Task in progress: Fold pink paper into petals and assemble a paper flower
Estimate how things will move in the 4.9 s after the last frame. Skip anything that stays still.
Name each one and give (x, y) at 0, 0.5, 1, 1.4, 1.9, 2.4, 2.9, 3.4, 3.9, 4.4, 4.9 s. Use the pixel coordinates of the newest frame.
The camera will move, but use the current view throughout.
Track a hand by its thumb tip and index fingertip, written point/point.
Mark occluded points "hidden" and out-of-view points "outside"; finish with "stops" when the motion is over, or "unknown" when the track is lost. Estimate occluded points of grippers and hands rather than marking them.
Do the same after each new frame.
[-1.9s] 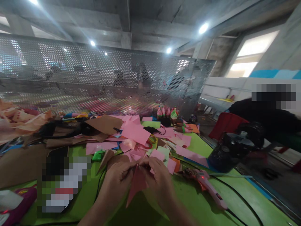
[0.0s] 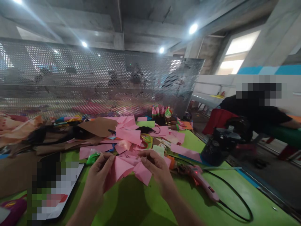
folded pink paper petal: (124, 168) (125, 172) (127, 173) (126, 174) (127, 176) (127, 171) (125, 172) (128, 172) (129, 173) (132, 173) (134, 173)
left hand: (115, 156)/(113, 160) (120, 159)/(118, 163) (123, 162)/(122, 164) (124, 161)/(124, 163) (129, 167)/(129, 169) (123, 162)/(123, 164) (122, 161)/(123, 163) (124, 163)/(125, 165) (129, 167)/(128, 171) (130, 176)/(127, 182) (128, 166)/(127, 172)
right hand: (141, 157)/(139, 157) (136, 163)/(139, 164) (133, 167)/(132, 166) (132, 166)/(134, 169) (131, 171)/(132, 171) (138, 160)/(137, 167) (138, 165)/(137, 167) (136, 163)/(133, 168) (134, 167)/(135, 173) (132, 167)/(134, 170) (136, 162)/(139, 165)

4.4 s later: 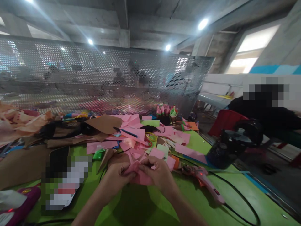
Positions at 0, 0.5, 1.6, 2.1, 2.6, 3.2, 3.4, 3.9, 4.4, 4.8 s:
folded pink paper petal: (137, 171) (140, 171) (137, 175) (139, 179) (141, 180) (131, 168) (135, 161) (140, 160) (133, 163) (133, 165)
left hand: (135, 174)/(132, 180) (133, 164)/(133, 169) (137, 168)/(137, 175) (137, 175)/(139, 181) (139, 176)/(137, 185) (134, 161)/(133, 167) (138, 165)/(136, 168) (138, 173)/(133, 177) (133, 163)/(134, 164) (134, 162)/(136, 164)
right hand: (138, 165)/(139, 168) (142, 160)/(144, 163) (140, 164)/(144, 169) (141, 163)/(145, 168) (145, 157)/(145, 164) (137, 164)/(146, 175) (141, 160)/(146, 171) (147, 155)/(151, 165) (139, 162)/(147, 173) (140, 162)/(140, 161)

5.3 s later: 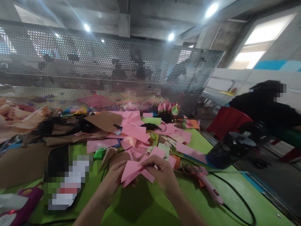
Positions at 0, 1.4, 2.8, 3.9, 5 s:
folded pink paper petal: (135, 171) (140, 166) (140, 167) (139, 164) (143, 160)
left hand: (132, 164)/(137, 168) (136, 163)/(131, 171) (138, 164)/(134, 170) (136, 166)/(131, 176) (140, 169)/(136, 180)
right hand: (145, 167)/(142, 166) (147, 160)/(145, 165) (145, 163)/(144, 166) (144, 162)/(146, 167) (143, 163)/(144, 167)

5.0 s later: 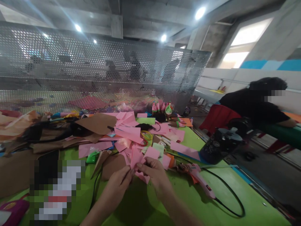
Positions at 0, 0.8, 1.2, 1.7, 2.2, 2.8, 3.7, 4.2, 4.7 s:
folded pink paper petal: (136, 161) (142, 171) (138, 168) (141, 167) (140, 166) (138, 170) (130, 165) (126, 171) (111, 162)
left hand: (134, 170)/(131, 182) (136, 181)/(133, 193) (133, 179)/(129, 189) (134, 172)/(133, 175) (130, 169)/(128, 180) (134, 172)/(128, 183) (128, 163)/(124, 173) (127, 162)/(125, 171) (111, 155)/(113, 158)
right hand: (136, 164)/(137, 168) (141, 160)/(143, 164) (139, 166)/(137, 161) (141, 160)/(140, 158) (141, 161)/(140, 160) (141, 159)/(141, 164) (131, 170)/(140, 177) (130, 176)/(139, 181) (135, 165)/(140, 172)

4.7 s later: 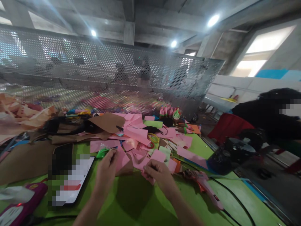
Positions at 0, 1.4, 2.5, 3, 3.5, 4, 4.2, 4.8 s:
folded pink paper petal: (120, 159) (120, 166) stops
square pink paper sheet: (136, 134) (136, 130) (138, 221) (132, 220) (132, 212) (134, 209) stops
left hand: (121, 153)/(122, 156) (124, 154)/(116, 140) outside outside (125, 217)/(125, 219) (126, 211)/(124, 220) (125, 210)/(123, 220) (125, 208)/(124, 219)
right hand: (143, 165)/(147, 172) (165, 143)/(162, 140) (176, 219)/(168, 213) outside/(165, 225) (165, 214)/(160, 206) (167, 218)/(159, 212) (168, 217)/(160, 210) (167, 216)/(159, 209)

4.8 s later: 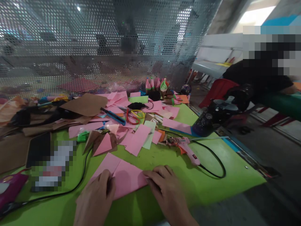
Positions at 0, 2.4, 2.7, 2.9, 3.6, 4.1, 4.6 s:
square pink paper sheet: (118, 176) hidden (110, 174) (110, 178) (112, 178) (120, 183) (119, 182)

